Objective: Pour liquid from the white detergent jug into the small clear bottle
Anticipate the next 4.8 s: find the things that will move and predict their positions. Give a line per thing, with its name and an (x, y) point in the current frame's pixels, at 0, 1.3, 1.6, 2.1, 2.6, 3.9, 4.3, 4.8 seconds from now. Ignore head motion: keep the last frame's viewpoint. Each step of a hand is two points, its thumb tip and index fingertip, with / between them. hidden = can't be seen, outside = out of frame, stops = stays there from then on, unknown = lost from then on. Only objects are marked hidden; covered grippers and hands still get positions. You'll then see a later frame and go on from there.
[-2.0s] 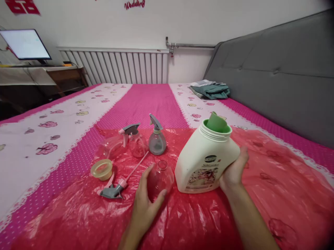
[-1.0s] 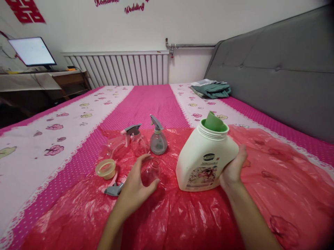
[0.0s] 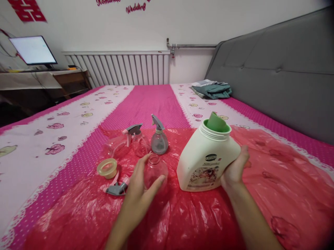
white detergent jug with green spout: (208, 158) (210, 156) (215, 154) (231, 152) (240, 155) (242, 147) stops
small clear open bottle: (156, 174) (165, 179) (165, 178) (167, 178) stops
left hand: (159, 172)/(151, 156) (169, 181)/(164, 164) (169, 181)/(164, 163) (170, 181)/(166, 163) (171, 181)/(167, 162) stops
right hand: (246, 143)/(224, 144) (247, 141)/(224, 142) (258, 139)/(227, 141) (253, 138)/(235, 150) (230, 152)/(226, 144) (224, 150)/(216, 140) stops

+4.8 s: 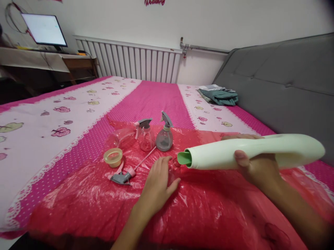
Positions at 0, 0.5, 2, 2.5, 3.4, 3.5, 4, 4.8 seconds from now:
white detergent jug with green spout: (249, 151) (249, 149) (249, 148) (250, 147) (241, 146) (240, 146) (214, 158) (213, 157)
left hand: (175, 177)/(174, 159) (175, 177)/(174, 159) (175, 177)/(175, 159) (175, 177)/(175, 159) (173, 176)/(170, 159) (173, 176)/(170, 158) (171, 175)/(167, 158) (170, 173)/(165, 159)

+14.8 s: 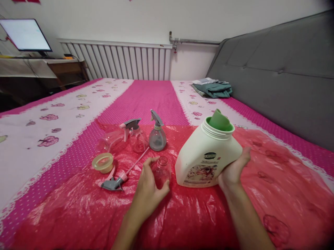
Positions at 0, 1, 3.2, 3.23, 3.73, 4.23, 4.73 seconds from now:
white detergent jug with green spout: (208, 153) (208, 153) (236, 153) (237, 152) (242, 148) (242, 146) (244, 144)

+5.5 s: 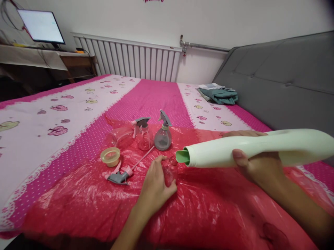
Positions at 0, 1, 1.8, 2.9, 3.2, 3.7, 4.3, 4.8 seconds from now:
white detergent jug with green spout: (253, 147) hidden (237, 161) (239, 161) stops
left hand: (171, 180)/(167, 159) (170, 178)/(165, 159) (170, 174)/(165, 157) (169, 174)/(159, 159) stops

